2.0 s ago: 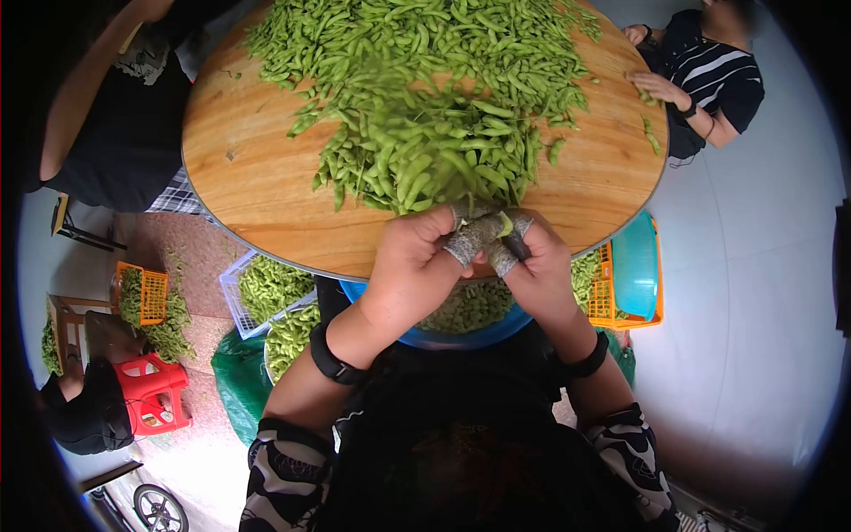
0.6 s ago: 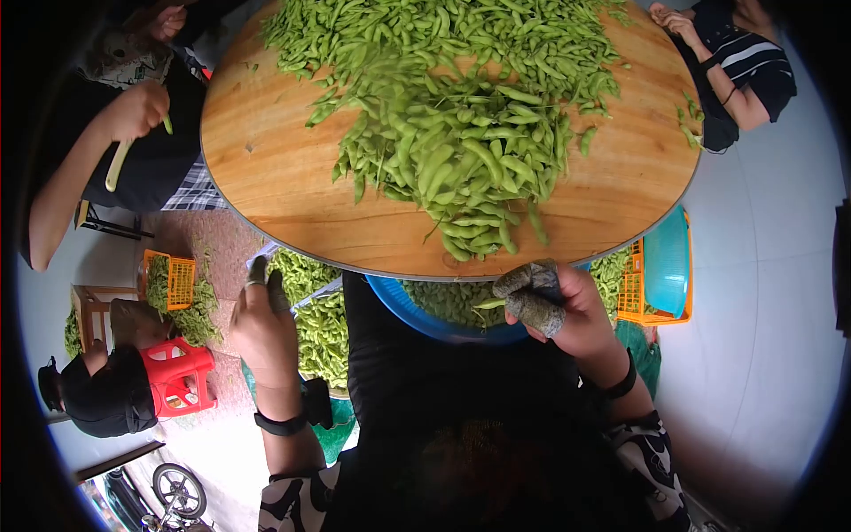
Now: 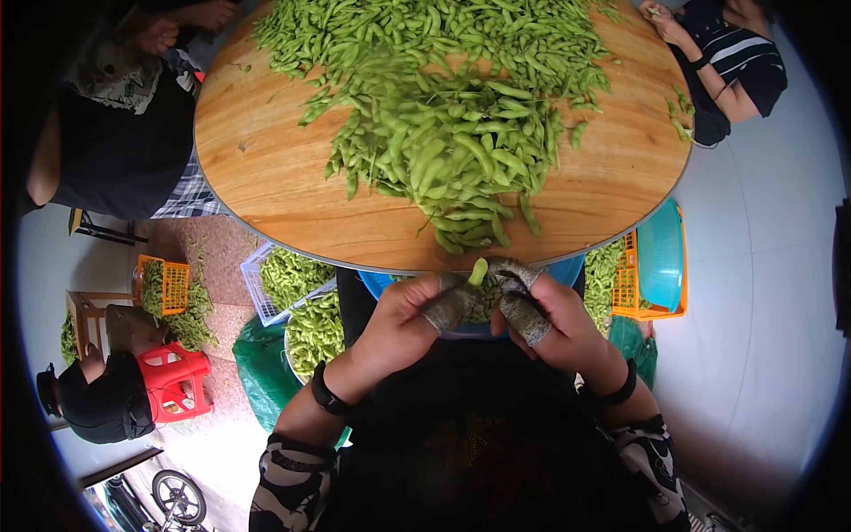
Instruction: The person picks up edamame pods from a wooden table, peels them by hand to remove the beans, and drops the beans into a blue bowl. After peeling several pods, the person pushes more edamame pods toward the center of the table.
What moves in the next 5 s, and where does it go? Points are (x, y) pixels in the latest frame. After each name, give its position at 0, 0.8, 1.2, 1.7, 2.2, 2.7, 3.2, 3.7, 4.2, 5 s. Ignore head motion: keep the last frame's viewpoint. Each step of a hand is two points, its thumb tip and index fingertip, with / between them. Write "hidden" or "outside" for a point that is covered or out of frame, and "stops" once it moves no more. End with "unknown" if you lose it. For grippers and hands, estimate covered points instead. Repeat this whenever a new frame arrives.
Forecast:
green edamame pod: (477, 274) (479, 283) (481, 282) (481, 290) (494, 295) (466, 304) (464, 307) (479, 322) hidden hidden
green edamame pod: (500, 233) (500, 233) (500, 233) (500, 233) (500, 233) (500, 233) (500, 233) (500, 233) (498, 232) (476, 282)
left hand: (462, 305)/(477, 291) (460, 310)/(471, 297) (460, 303)/(456, 302) (466, 307)/(463, 291) (468, 324)/(475, 316) (438, 334)/(448, 327) (441, 328)/(446, 318) (472, 358)/(475, 356) (275, 278)/(261, 280) (465, 306)/(471, 311)
right hand: (509, 303)/(490, 268) (501, 319)/(488, 303) (499, 303)/(487, 299) (495, 312)/(483, 308) (503, 308)/(508, 278) (497, 313)/(509, 295) (498, 315)/(504, 291) (489, 336)/(483, 335) (510, 270)/(522, 249) (496, 327)/(487, 286)

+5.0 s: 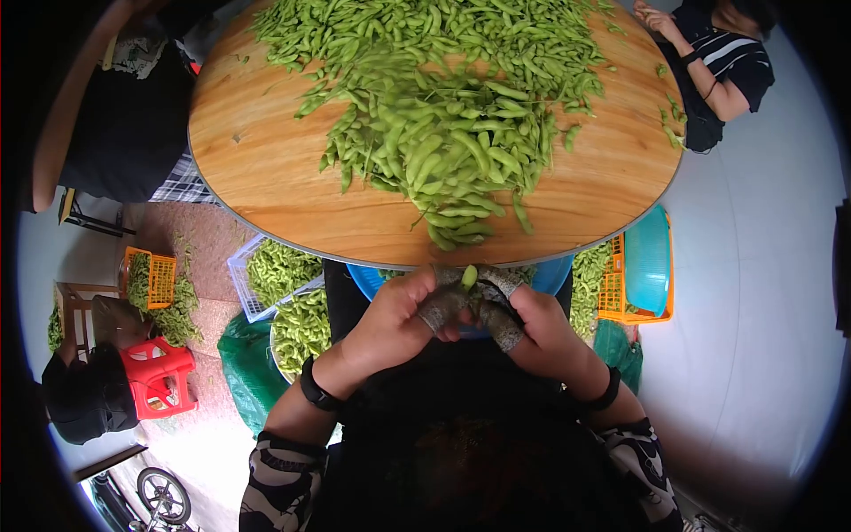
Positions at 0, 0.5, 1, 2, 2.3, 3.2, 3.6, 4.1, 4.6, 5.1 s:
green edamame pod: (469, 277) (471, 291) (469, 285) (468, 307) (459, 312) hidden hidden hidden hidden hidden
green edamame pod: (523, 214) (523, 214) (523, 214) (523, 214) (523, 214) (521, 212) (500, 302) (465, 280) (467, 281) (469, 289)
left hand: (458, 301)/(464, 306) (460, 323)/(457, 321) (445, 297)/(441, 299) (445, 332)/(453, 329) (442, 335)/(451, 331) (255, 288)/(253, 282) (446, 310)/(464, 277) (455, 309)/(465, 293) (452, 310)/(455, 299) (449, 300)/(443, 299)
right hand: (489, 322)/(480, 281) (486, 313)/(478, 317) (485, 308)/(474, 307) (489, 316)/(491, 294) (481, 322)/(483, 298) (535, 243)/(542, 218) (512, 327)/(511, 302) (485, 326)/(478, 303) (480, 306)/(472, 300) (477, 310)/(463, 301)

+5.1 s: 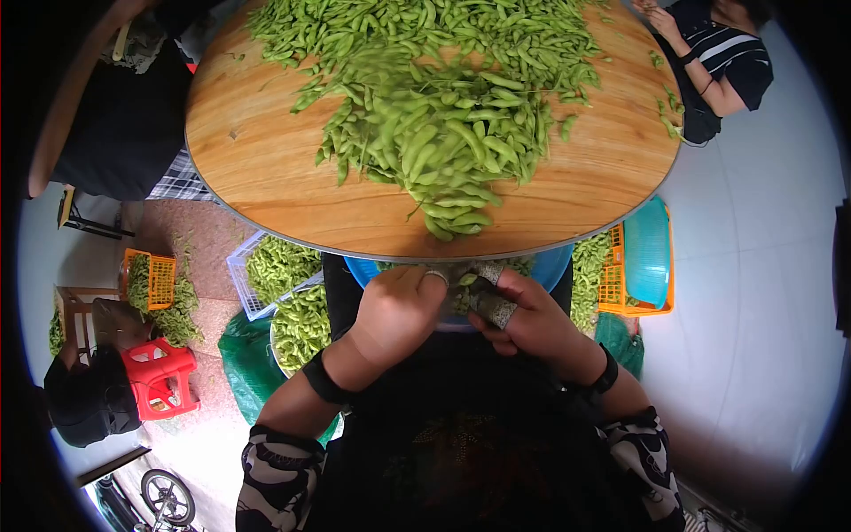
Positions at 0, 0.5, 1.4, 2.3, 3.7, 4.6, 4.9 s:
green edamame pod: (467, 229) (467, 229) (467, 229) (482, 254) (465, 277) (469, 286) (466, 300)
left hand: (447, 290)/(440, 289) (456, 316)/(465, 317) (439, 327)/(456, 314) (430, 272)/(438, 242) (448, 300)/(444, 286) (443, 314)/(449, 307) (455, 317)/(459, 320)
right hand: (475, 300)/(461, 291) (483, 298)/(493, 263) (474, 305)/(478, 280) (500, 263)/(507, 238) (489, 302)/(482, 309) (494, 292)/(500, 267) (484, 315)/(489, 296)

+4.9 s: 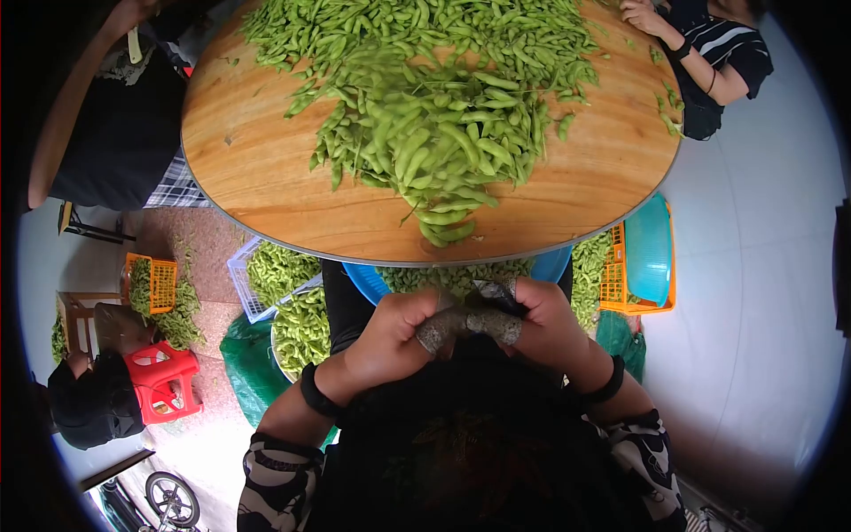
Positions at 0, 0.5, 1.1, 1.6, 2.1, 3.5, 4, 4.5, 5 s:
green edamame pod: (461, 306) (443, 309) hidden hidden hidden hidden hidden hidden hidden
green edamame pod: (457, 233) (457, 233) (454, 229) (471, 279) (464, 268) (469, 278) hidden hidden hidden
green edamame pod: (477, 197) (477, 197) (477, 197) (477, 197) (477, 197) (477, 197) (491, 236) (491, 278) (470, 262)
left hand: (451, 323)/(454, 326) (433, 321)/(441, 322) (390, 284)/(382, 270) (443, 306)/(445, 294) (446, 296)/(456, 274) (453, 308)/(454, 296) (320, 294)/(309, 268) (462, 284)/(471, 258) (446, 298)/(467, 278)
right hand: (479, 321)/(485, 301) (470, 317)/(473, 291) (488, 255)/(482, 228) (492, 298)/(495, 272) (489, 309)/(474, 262) (483, 300)/(480, 276) (509, 248)/(510, 218) (521, 287)/(515, 264) (492, 299)/(480, 298)

